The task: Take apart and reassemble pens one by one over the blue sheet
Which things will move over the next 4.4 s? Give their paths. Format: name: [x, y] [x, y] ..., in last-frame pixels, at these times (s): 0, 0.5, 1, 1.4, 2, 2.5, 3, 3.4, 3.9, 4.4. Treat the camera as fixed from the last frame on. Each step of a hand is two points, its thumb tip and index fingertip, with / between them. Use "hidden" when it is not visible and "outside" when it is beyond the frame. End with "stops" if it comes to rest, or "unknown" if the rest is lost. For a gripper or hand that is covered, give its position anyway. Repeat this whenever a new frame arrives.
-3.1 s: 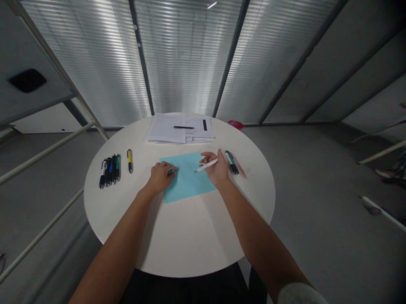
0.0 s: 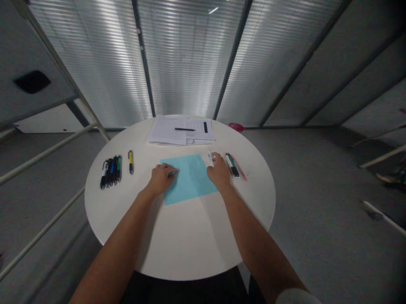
white pen: [212, 161] [217, 160] [224, 159] [225, 159] [227, 164] stops
yellow pen with black grip: [131, 162] [131, 162] [131, 162] [131, 162] [131, 162] [131, 160] [134, 159] [143, 153] [188, 166] [188, 164]
left hand: [175, 174]/[178, 171] [175, 175]/[178, 171] [175, 175]/[178, 172] [174, 175]/[177, 172] [160, 165]/[163, 160] [148, 167]/[145, 162] [139, 169]/[137, 163] [142, 161]/[143, 158] [177, 168]/[177, 167] [173, 164]/[172, 167]
right hand: [213, 167]/[213, 155] [221, 165]/[218, 161] [220, 165]/[222, 163] [220, 164]/[222, 164] [201, 167]/[196, 167] [200, 169]/[196, 168] [200, 169]/[195, 168] [200, 168]/[195, 167] [201, 161]/[200, 164] [205, 157]/[202, 160]

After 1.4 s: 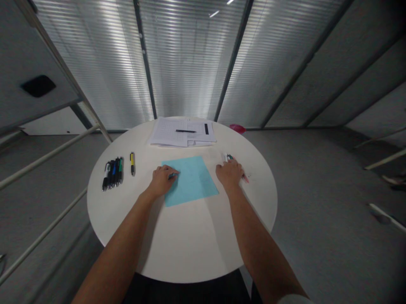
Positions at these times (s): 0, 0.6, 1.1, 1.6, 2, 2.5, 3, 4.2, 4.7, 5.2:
yellow pen with black grip: [133, 164] [133, 164] [133, 161] [135, 161] [145, 155] [189, 168] [189, 165] stops
left hand: [175, 176]/[178, 173] [161, 167]/[164, 161] [149, 168]/[146, 164] [141, 170]/[138, 165] [143, 163]/[144, 159] [178, 170]/[178, 169] [174, 166]/[173, 169] stops
right hand: [221, 166]/[223, 165] [202, 169]/[197, 168] [202, 170]/[197, 170] [201, 170]/[196, 170] [201, 169]/[196, 169] [202, 162]/[201, 165] [206, 159]/[203, 162] [204, 163]/[201, 163] stops

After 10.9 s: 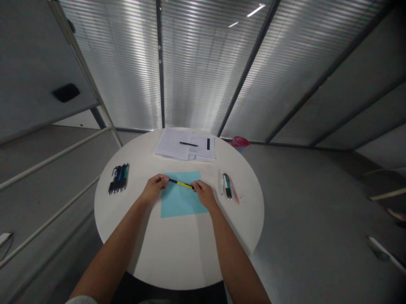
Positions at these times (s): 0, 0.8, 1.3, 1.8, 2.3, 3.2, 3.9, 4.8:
yellow pen with black grip: [181, 184] [182, 181] [184, 181] [188, 179] [192, 177] [189, 179] [192, 178] [196, 176]
right hand: [194, 183]/[191, 186] [196, 182]/[195, 185] [196, 183]/[196, 181] [202, 179]/[202, 178] [204, 178]/[204, 177] [202, 179]/[202, 177] [205, 178]/[205, 176] [209, 176]/[209, 176]

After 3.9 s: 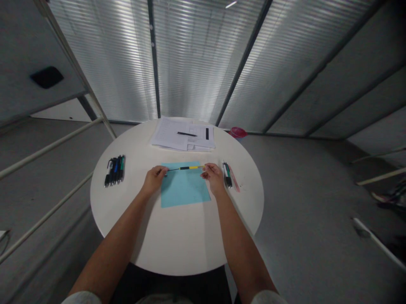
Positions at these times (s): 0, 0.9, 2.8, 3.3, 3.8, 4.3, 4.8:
yellow pen with black grip: [192, 168] [197, 165] hidden [204, 166] [196, 165] [195, 165] [200, 165]

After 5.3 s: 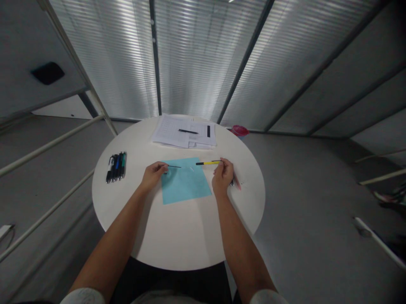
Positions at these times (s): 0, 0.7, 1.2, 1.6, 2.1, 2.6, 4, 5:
yellow pen with black grip: [207, 163] [197, 164] [194, 165] [195, 165] [195, 165] [196, 166] [201, 160] [198, 166]
thin ink refill: [173, 166] [177, 167] [181, 172] [187, 167] stops
left hand: [168, 166]/[168, 167] [171, 169]/[172, 167] [174, 173]/[176, 171] [172, 170]/[173, 169] [173, 173]/[175, 168] [160, 167]/[162, 161] [160, 169]/[164, 166] [161, 170]/[165, 166]
right hand: [222, 164]/[220, 159] [207, 172]/[205, 167] [189, 175]/[188, 172] [195, 171]/[194, 170] [195, 173]/[194, 171] [204, 168]/[200, 166] [208, 164]/[204, 163] [201, 170]/[199, 168]

